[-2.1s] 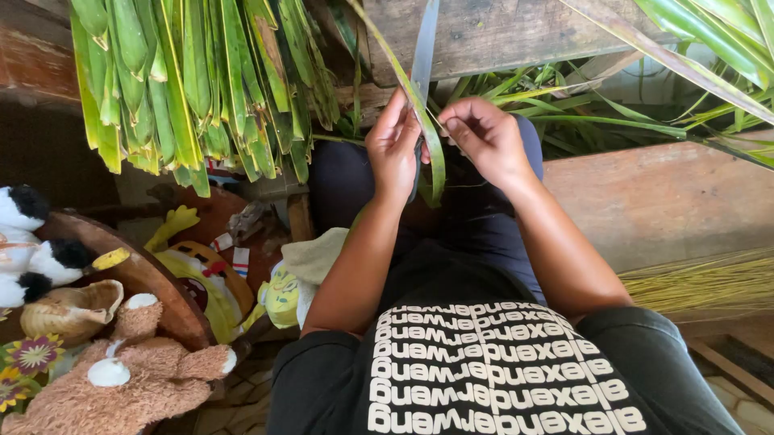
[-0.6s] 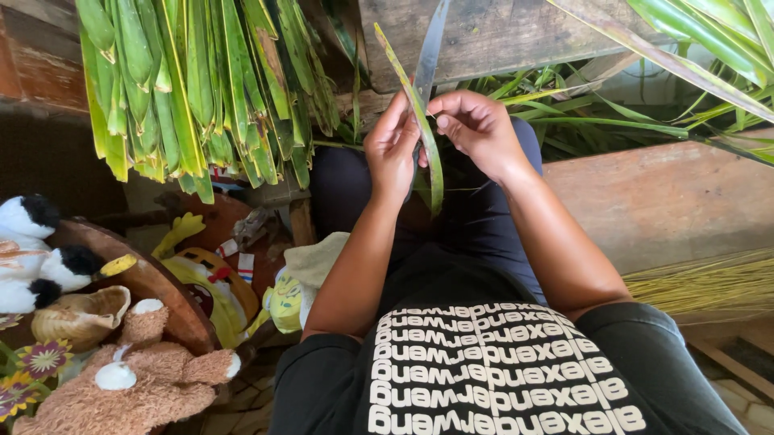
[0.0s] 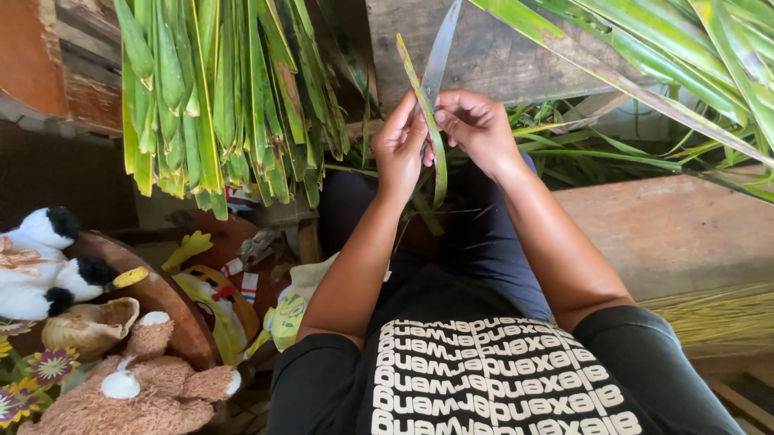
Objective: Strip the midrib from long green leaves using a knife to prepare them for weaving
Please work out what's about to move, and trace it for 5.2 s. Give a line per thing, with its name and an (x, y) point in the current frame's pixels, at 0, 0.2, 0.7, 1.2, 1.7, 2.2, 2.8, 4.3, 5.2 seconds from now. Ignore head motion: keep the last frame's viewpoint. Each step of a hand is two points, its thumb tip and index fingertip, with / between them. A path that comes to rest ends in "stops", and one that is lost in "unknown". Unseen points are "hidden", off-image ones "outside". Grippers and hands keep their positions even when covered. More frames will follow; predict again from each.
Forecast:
kitchen knife with black handle: (428, 97) (427, 97) (426, 98) (418, 92) (378, 90) (461, 122) (476, 155) (478, 158) (471, 152)
long green palm leaf with thin midrib: (429, 118) (428, 118) (430, 117) (437, 119) (469, 112) (471, 131) (490, 151) (494, 143) (487, 143)
left hand: (425, 114)/(413, 84) (423, 111)/(412, 82) (422, 114)/(412, 84) (419, 109)/(406, 75) (382, 104)/(342, 65) (450, 144)/(447, 109) (468, 171)/(466, 125) (474, 172)/(471, 129) (469, 166)/(462, 128)
right hand: (434, 114)/(429, 103) (435, 118)/(429, 105) (426, 119)/(419, 105) (453, 129)/(445, 119) (470, 115)/(470, 108) (469, 132)/(469, 128) (487, 147)/(487, 150) (485, 136)/(490, 143) (486, 139)/(486, 143)

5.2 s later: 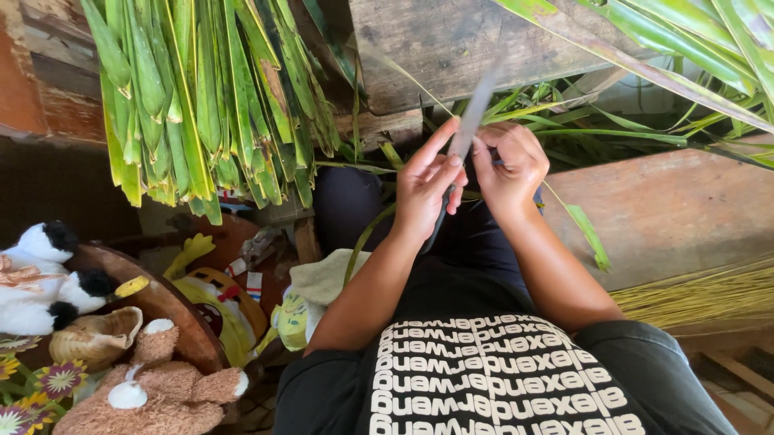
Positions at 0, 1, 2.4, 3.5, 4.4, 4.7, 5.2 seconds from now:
left hand: (459, 160)/(450, 121) (446, 153)/(435, 113) (454, 159)/(443, 118) (453, 156)/(443, 115) (453, 158)/(442, 117) (454, 161)/(446, 122) (447, 158)/(442, 116)
right hand: (475, 131)/(476, 136) (459, 137)/(462, 131) (466, 135)/(465, 131) (460, 130)/(463, 134) (463, 126)/(467, 130) (464, 130)/(467, 135) (464, 136)/(464, 140)

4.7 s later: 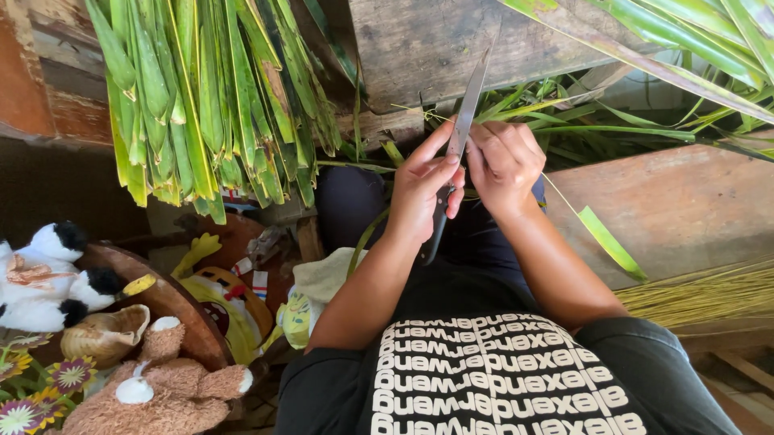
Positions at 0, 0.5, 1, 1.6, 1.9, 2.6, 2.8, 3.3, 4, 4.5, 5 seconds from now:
kitchen knife with black handle: (456, 145) (450, 142) (451, 143) (451, 142) (448, 142) (440, 133) (428, 127) (418, 113) (450, 130) (478, 154) (479, 154)
long green palm leaf with thin midrib: (481, 138) (476, 144) (482, 134) (479, 135) (477, 136) (475, 138) (478, 143) (481, 145) (481, 155) (496, 143) (496, 144)
left hand: (456, 160)/(448, 121) (449, 157)/(444, 115) (450, 158)/(448, 114) (450, 157)/(444, 116) (448, 154)/(440, 114) (443, 145)/(429, 105) (432, 138)/(416, 99) (419, 125)/(402, 88) (450, 143)/(443, 101) (474, 169)/(472, 128) (474, 169)/(471, 128)
right hand: (466, 129)/(468, 133) (466, 134)/(467, 139) (467, 125)/(472, 129) (466, 125)/(469, 129) (464, 127)/(466, 129) (463, 131)/(465, 129) (465, 133)/(465, 131) (469, 136)/(469, 134) (469, 154)/(466, 152) (486, 144)/(492, 143) (486, 139)/(491, 148)

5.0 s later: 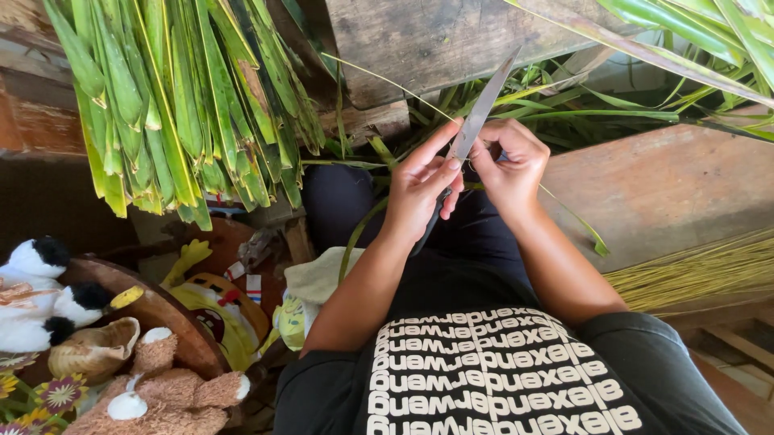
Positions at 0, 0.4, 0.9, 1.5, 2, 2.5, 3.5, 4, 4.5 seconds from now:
kitchen knife with black handle: (461, 147) (451, 145) (415, 127) (435, 133) (395, 119) (447, 143) (459, 177) (453, 173) (453, 173)
long green palm leaf with thin midrib: (476, 137) (468, 133) (466, 131) (464, 131) (462, 131) (467, 140) (472, 161) (469, 160) (466, 160)
left hand: (456, 163)/(451, 121) (451, 159)/(443, 114) (416, 142)/(395, 96) (434, 149)/(423, 105) (397, 134)/(376, 92) (443, 158)/(434, 116) (458, 194)/(450, 147) (453, 185)/(445, 146) (451, 184)/(445, 145)
right hand: (467, 132)/(472, 141) (465, 133)/(468, 134) (466, 135)/(468, 131) (460, 135)/(465, 134) (462, 135)/(465, 131) (470, 149)/(468, 147) (467, 163)/(470, 163) stops

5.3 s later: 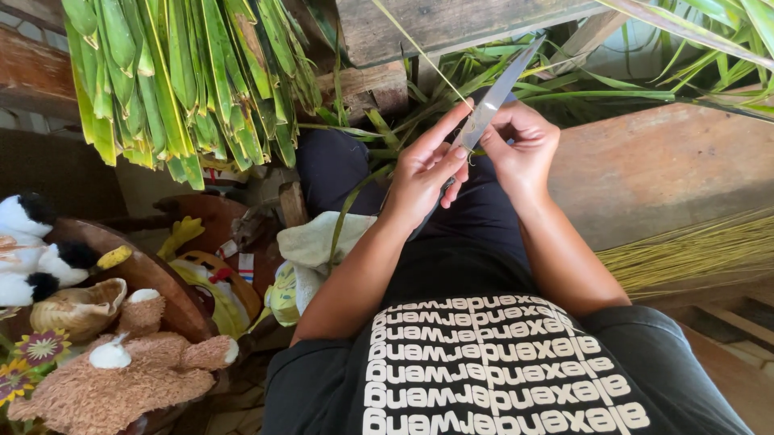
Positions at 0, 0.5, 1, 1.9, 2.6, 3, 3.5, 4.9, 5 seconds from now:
kitchen knife with black handle: (468, 138) (455, 132) (452, 123) (461, 141) (420, 117) (443, 135) (421, 117) (455, 143) (455, 143)
long green palm leaf with thin midrib: (484, 121) (469, 114) (463, 115) (464, 120) (451, 116) (444, 111) (444, 118) (437, 107) (438, 107)
left hand: (465, 151)/(463, 103) (454, 146)/(446, 97) (451, 138)/(447, 92) (454, 157)/(449, 106) (417, 135)/(409, 94) (442, 148)/(438, 104) (418, 138)/(408, 95) (449, 159)/(448, 110) (449, 159)/(448, 110)
right hand: (471, 122)/(479, 125) (466, 120)/(473, 114) (458, 120)/(460, 116) (465, 133)/(465, 144) (467, 134)/(460, 135) (466, 132)/(456, 131) (466, 134)/(455, 131) (473, 128)/(468, 141) (471, 131)/(469, 136)

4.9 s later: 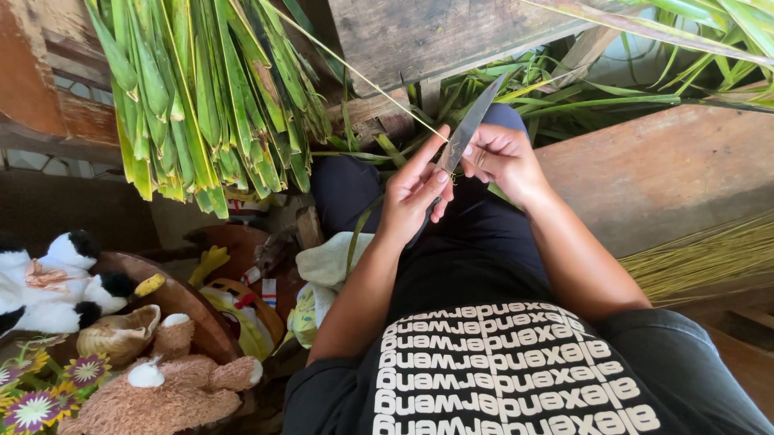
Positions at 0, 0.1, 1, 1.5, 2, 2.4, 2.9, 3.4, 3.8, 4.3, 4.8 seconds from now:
kitchen knife with black handle: (449, 161) (449, 161) (398, 136) (389, 131) (431, 155) (431, 156) (400, 143) (411, 153) (430, 157) (444, 171) (443, 164)
long green palm leaf with thin midrib: (431, 129) (431, 129) (432, 138) (407, 138) (402, 123) (403, 127) (405, 139) (386, 120) (380, 105) (370, 94) (367, 101)
left hand: (445, 176)/(440, 131) (445, 176)/(439, 132) (396, 151)/(358, 110) (389, 147)/(372, 111) (431, 167)/(425, 132) (432, 167)/(426, 128) (399, 154)/(387, 120) (411, 163)/(407, 132) (430, 168)/(428, 134) (440, 185)/(438, 143) (439, 174)/(433, 136)
right hand: (465, 146)/(462, 157) (463, 148)/(462, 153) (464, 151)/(458, 148) (452, 171)/(448, 168) (456, 150)/(448, 160) (444, 172)/(441, 160) (450, 174)/(439, 167) (450, 173)/(449, 179) (453, 167)/(458, 178) (456, 164)/(456, 166) (457, 155)/(463, 158)

